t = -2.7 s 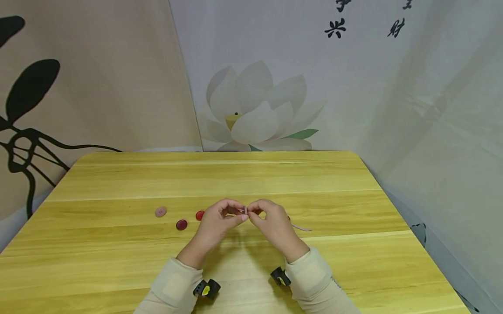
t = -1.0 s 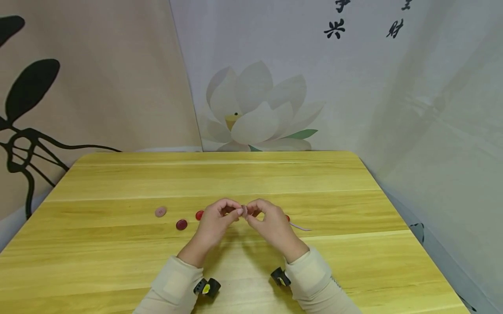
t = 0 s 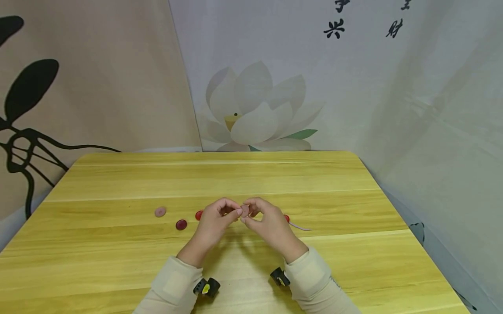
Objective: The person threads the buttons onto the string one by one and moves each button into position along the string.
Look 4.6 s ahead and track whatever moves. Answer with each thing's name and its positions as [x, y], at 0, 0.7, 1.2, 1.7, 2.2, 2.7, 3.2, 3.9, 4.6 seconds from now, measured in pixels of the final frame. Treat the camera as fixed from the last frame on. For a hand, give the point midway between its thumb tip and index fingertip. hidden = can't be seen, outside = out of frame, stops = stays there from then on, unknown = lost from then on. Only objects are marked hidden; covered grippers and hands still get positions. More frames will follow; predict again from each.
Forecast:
pink button: [244, 211] [246, 212] [249, 212] [255, 212] [260, 211] [265, 212] [269, 213] [274, 217] [278, 218]
right hand: [237, 213] [239, 215] [242, 215] [247, 214] [252, 214] [258, 214] [261, 215] [269, 219] [274, 220]

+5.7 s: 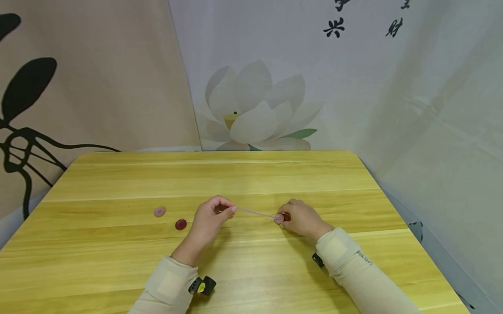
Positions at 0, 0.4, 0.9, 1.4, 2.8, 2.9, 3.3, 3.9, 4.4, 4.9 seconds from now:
left hand: [231, 208] [232, 209] [232, 210] [232, 210] [238, 215] [238, 215] [239, 215] [237, 214] [224, 205] [213, 204]
right hand: [274, 221] [277, 214] [269, 210] [258, 210] [239, 217] [238, 217] [237, 218] [238, 218] [242, 217] [244, 217]

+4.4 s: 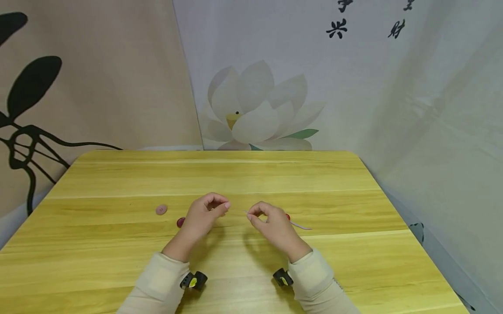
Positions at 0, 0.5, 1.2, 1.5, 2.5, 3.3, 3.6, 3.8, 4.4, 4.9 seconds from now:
pink button: hidden [205, 229] [205, 229] [205, 229] [205, 229] [205, 229] [206, 230] [207, 230] [213, 220] [219, 212]
left hand: [225, 204] [214, 203] [204, 215] [205, 220] [204, 230] [203, 232] [204, 233] [205, 234] [213, 221] [217, 213]

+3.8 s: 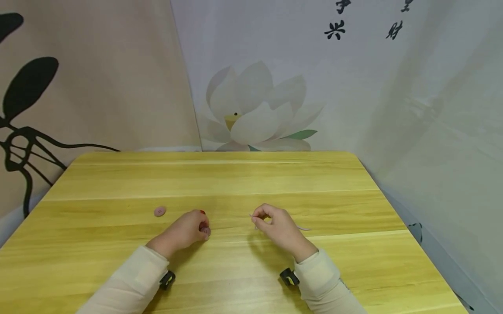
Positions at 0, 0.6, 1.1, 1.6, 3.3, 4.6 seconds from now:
pink button: [206, 232] [212, 221] [218, 214] [224, 208] [239, 212] [242, 214]
thin pale purple string: [261, 220] [261, 218] [260, 217] [258, 216] [246, 215] [247, 214]
left hand: [204, 236] [212, 223] [216, 214] [223, 209] [237, 212] [239, 215]

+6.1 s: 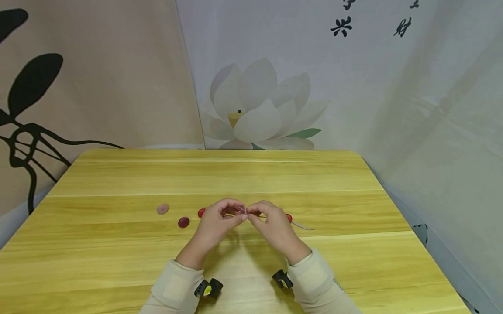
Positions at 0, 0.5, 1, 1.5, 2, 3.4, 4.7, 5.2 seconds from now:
thin pale purple string: [249, 212] [250, 213] [250, 213] [251, 214] [252, 213] [260, 218] stops

